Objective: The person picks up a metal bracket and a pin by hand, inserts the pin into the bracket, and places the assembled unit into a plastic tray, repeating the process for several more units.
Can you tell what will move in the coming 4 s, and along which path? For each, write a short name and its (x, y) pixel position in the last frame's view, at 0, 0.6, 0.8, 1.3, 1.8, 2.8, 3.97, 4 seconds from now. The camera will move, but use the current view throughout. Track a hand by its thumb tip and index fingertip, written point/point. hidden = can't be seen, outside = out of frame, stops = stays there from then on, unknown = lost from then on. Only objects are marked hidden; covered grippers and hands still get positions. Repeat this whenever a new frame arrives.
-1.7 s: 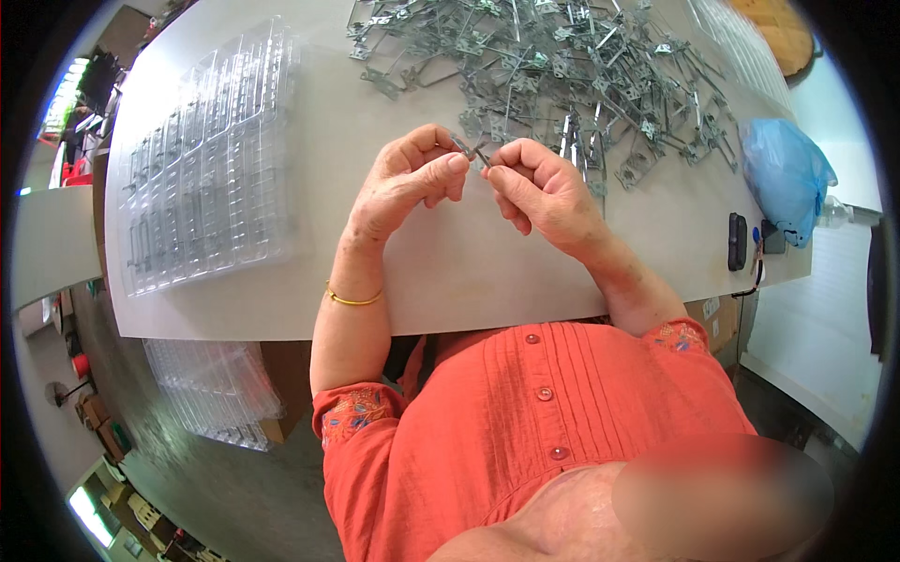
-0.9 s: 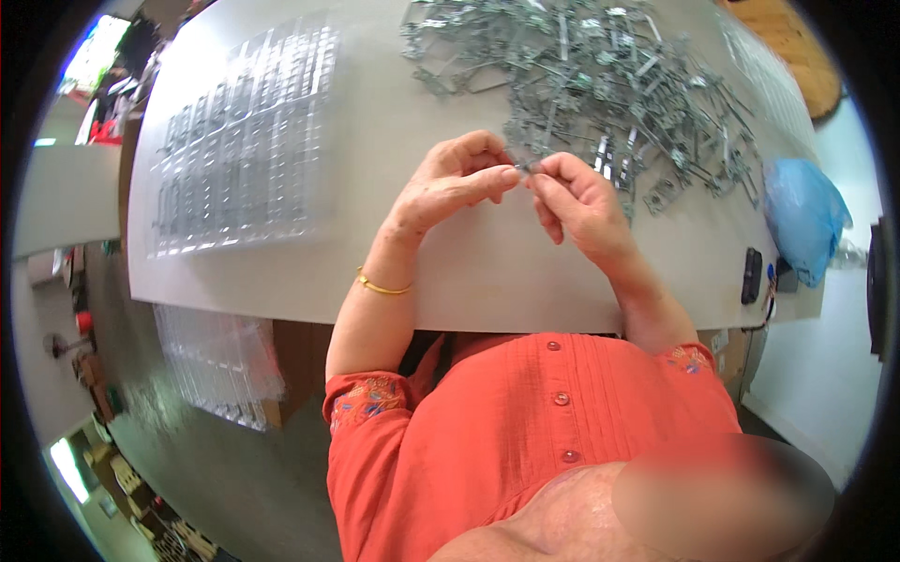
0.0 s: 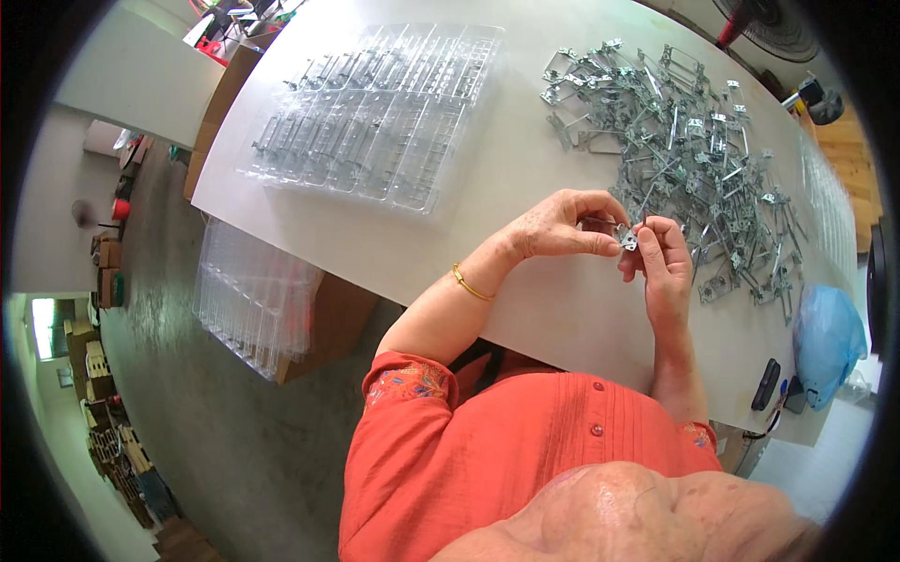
small dark metal pin: (640, 225) (640, 218) (636, 222) (624, 224) (590, 235) hidden (565, 241) (564, 241)
metal bracket: (613, 232) (623, 195) (623, 195) (615, 189) (601, 159) (394, 62) (445, 66) (445, 66)
left hand: (620, 255)/(625, 230) (600, 213)/(606, 184) (604, 217)/(609, 195) (601, 208)/(603, 204) (578, 183)/(583, 175) (383, 68)/(387, 65) (565, 111)/(557, 94) (563, 114)/(554, 96)
right hand: (649, 230)/(640, 227) (640, 230)/(642, 224) (633, 232)/(636, 226) (626, 235)/(629, 226) (595, 247)/(601, 241) unknown

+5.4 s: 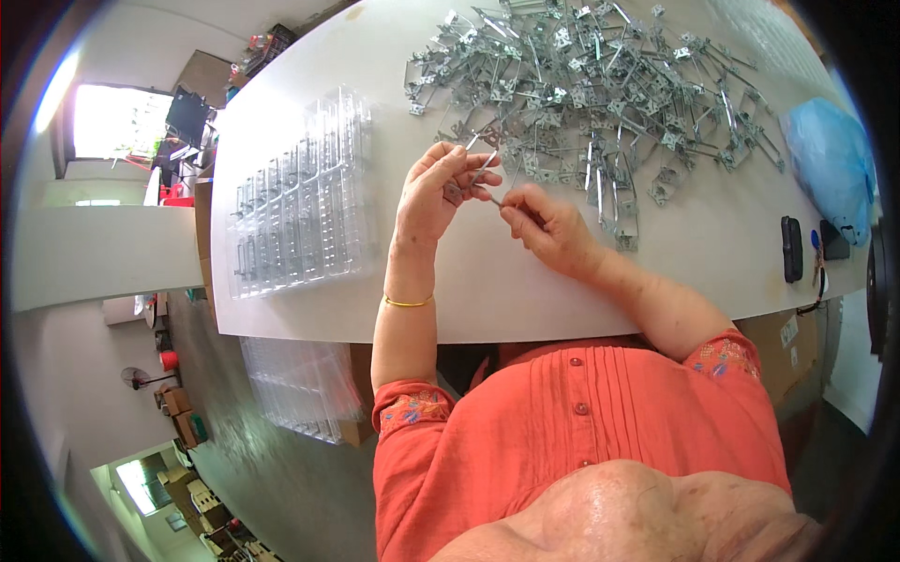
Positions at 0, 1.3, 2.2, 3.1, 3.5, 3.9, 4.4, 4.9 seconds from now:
small dark metal pin: (496, 202) (512, 185) (534, 176) (516, 189) (514, 184) (521, 188) (513, 185) (514, 191)
metal bracket: (475, 166) (495, 193) (512, 215) (486, 191) (497, 199) (504, 215) (482, 187) (497, 196)
left hand: (458, 150)/(466, 157) (487, 200)/(485, 202) (504, 220)/(502, 221) (471, 192)/(479, 194) (484, 203)/(486, 209) (493, 222)/(494, 226) (470, 189)/(478, 195) (486, 200)/(491, 203)
right hand: (507, 217)/(507, 212) (524, 197)/(522, 185) (535, 189)/(539, 189) (522, 200)/(525, 203) (526, 191)/(522, 191) (528, 191)/(525, 204) (523, 196)/(523, 200) (521, 199)/(519, 206)

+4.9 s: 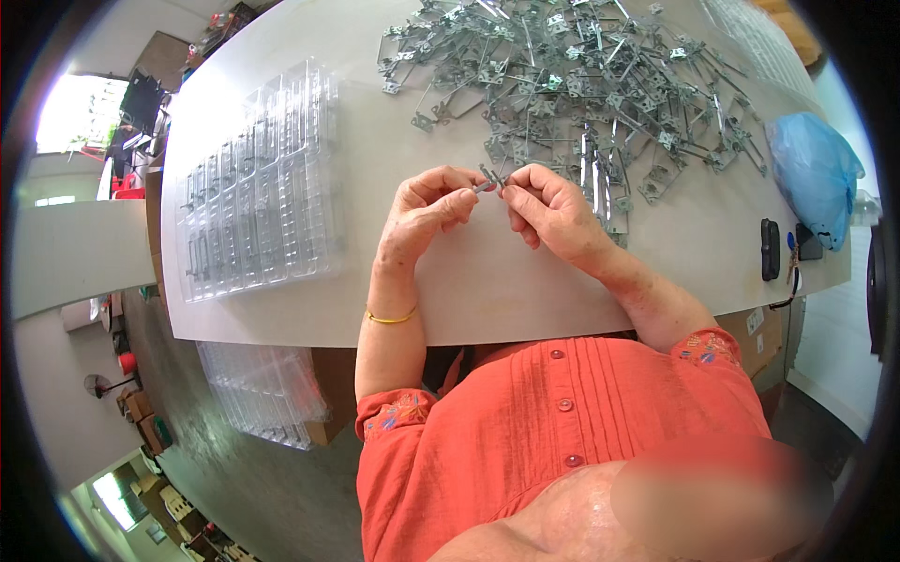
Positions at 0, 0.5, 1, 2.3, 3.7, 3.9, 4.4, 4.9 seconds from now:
small dark metal pin: (499, 181) (498, 177) (500, 181) (495, 183) (499, 185) (517, 168) (497, 178) (499, 182)
metal bracket: (481, 185) (471, 180) (473, 200) (471, 198) (486, 209) (491, 221) (457, 200) (479, 203)
left hand: (470, 190)/(473, 193) (464, 186)/(469, 186) (463, 187)/(475, 174) (468, 191)/(485, 193) (495, 220)/(488, 209) (500, 232)/(493, 221) (456, 184)/(474, 196) (481, 203)/(485, 204)
right hand: (507, 190)/(503, 197) (509, 193)/(510, 195) (513, 191)/(509, 187) (508, 194)/(502, 190) (507, 193)/(501, 195) (524, 179)/(517, 181) (507, 191)/(500, 193) (512, 185)/(502, 186)

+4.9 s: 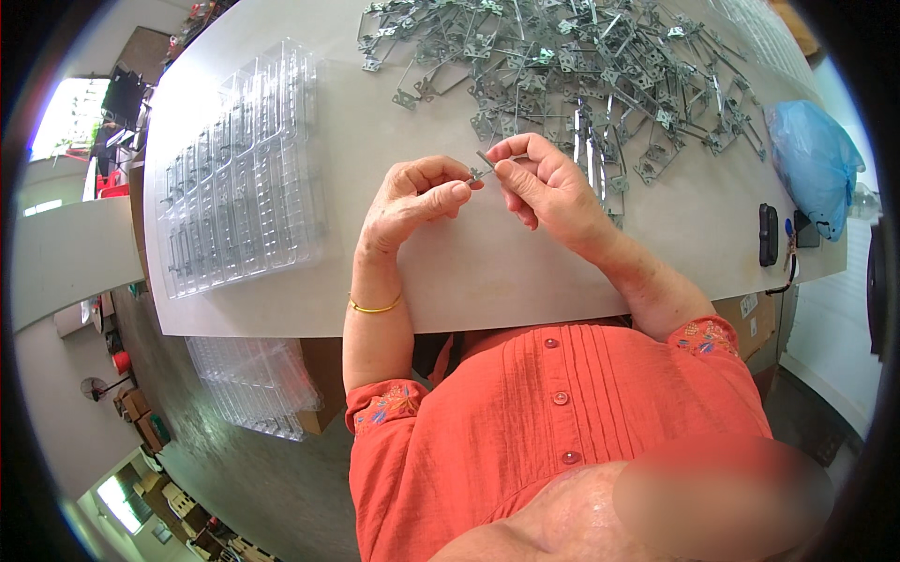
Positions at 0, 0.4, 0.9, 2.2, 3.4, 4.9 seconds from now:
small dark metal pin: (487, 160) (488, 162) (489, 157) (499, 164) (514, 127) (483, 152)
metal bracket: (465, 183) (477, 199) (444, 178) (464, 163) (472, 155) (252, 226)
left hand: (467, 182)/(472, 184) (476, 210)/(476, 202) (446, 163)/(463, 177) (470, 168)/(471, 163) (426, 133)/(437, 134) (249, 222)/(249, 220)
right hand: (501, 162)/(489, 164) (499, 164)/(492, 182) (498, 169)/(494, 172) (507, 169)/(502, 174) (518, 139)/(511, 138) (490, 167)/(483, 166)

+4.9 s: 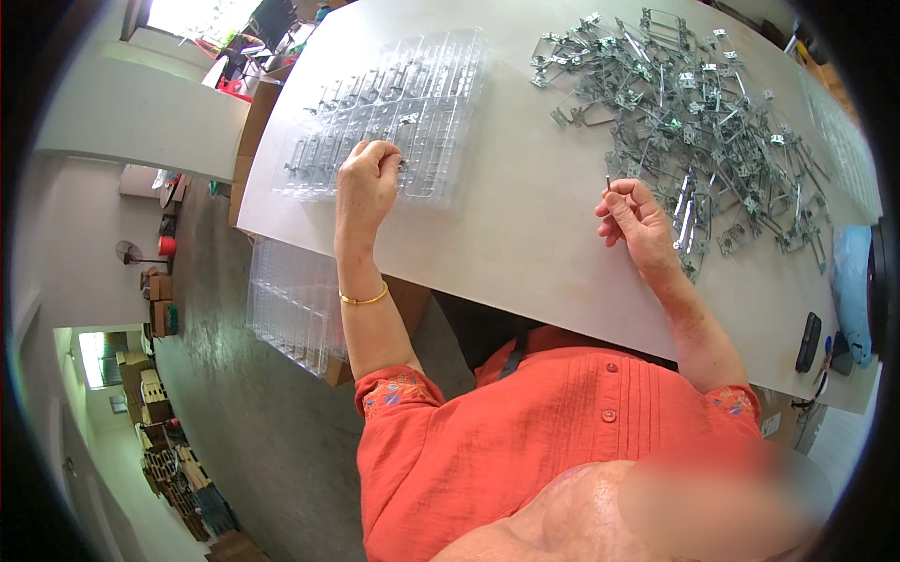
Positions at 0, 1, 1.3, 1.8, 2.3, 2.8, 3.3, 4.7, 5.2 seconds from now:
small dark metal pin: (609, 183) (597, 194) (561, 230) (535, 289) (528, 293) (527, 291) (536, 269) (645, 193) (639, 203)
metal bracket: hidden hidden hidden hidden hidden (692, 180) (615, 122) (606, 192) (608, 209)
left hand: (395, 154)/(394, 153) (401, 157)/(398, 155) (460, 142)/(456, 142) (629, 190)/(624, 183) (688, 179)/(680, 169) (699, 191)/(685, 182) (626, 110)/(621, 119) (577, 152)/(583, 166) (604, 186)/(602, 218)
right hand: (611, 196)/(604, 195) (599, 207)/(595, 205) (574, 238)/(573, 232) (551, 292)/(558, 288) (544, 294)/(551, 291) (540, 290)/(544, 285) (547, 276)/(550, 269) (646, 206)/(645, 199) (640, 215)/(640, 210)

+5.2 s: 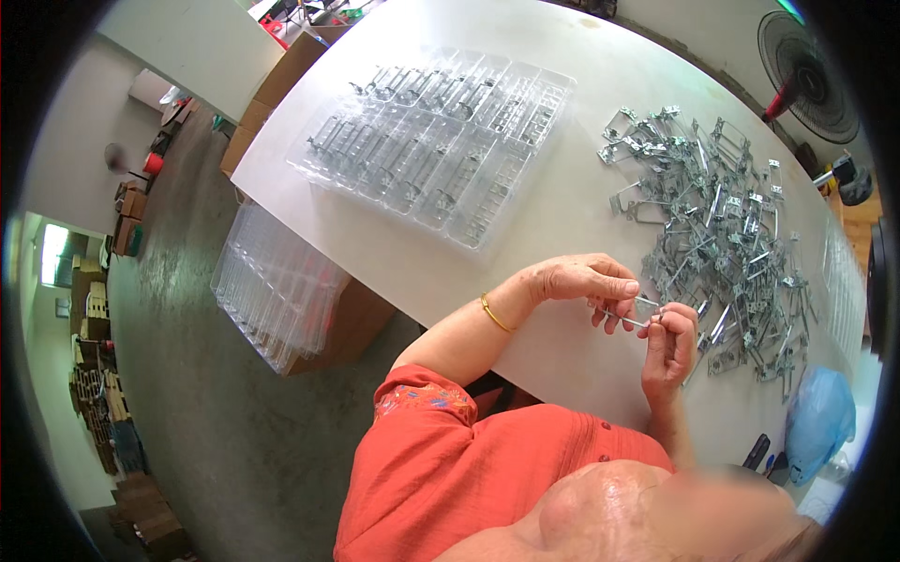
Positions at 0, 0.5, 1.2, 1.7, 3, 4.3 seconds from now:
small dark metal pin: (658, 312) (657, 316) (646, 318) (643, 310) (632, 314) (660, 244)
metal bracket: (630, 309) (627, 318) (615, 325) (615, 312) (612, 284) (616, 253)
left hand: (638, 291)/(620, 314) (638, 297)/(622, 319) (631, 320)/(628, 322) (628, 310)/(630, 313) (617, 275)/(633, 277) (617, 237)/(635, 251)
right hand: (654, 323)/(657, 319) (655, 327)/(658, 325) (646, 328)/(653, 325) (645, 321)/(651, 319) (627, 321)/(637, 316) (657, 269)/(658, 258)

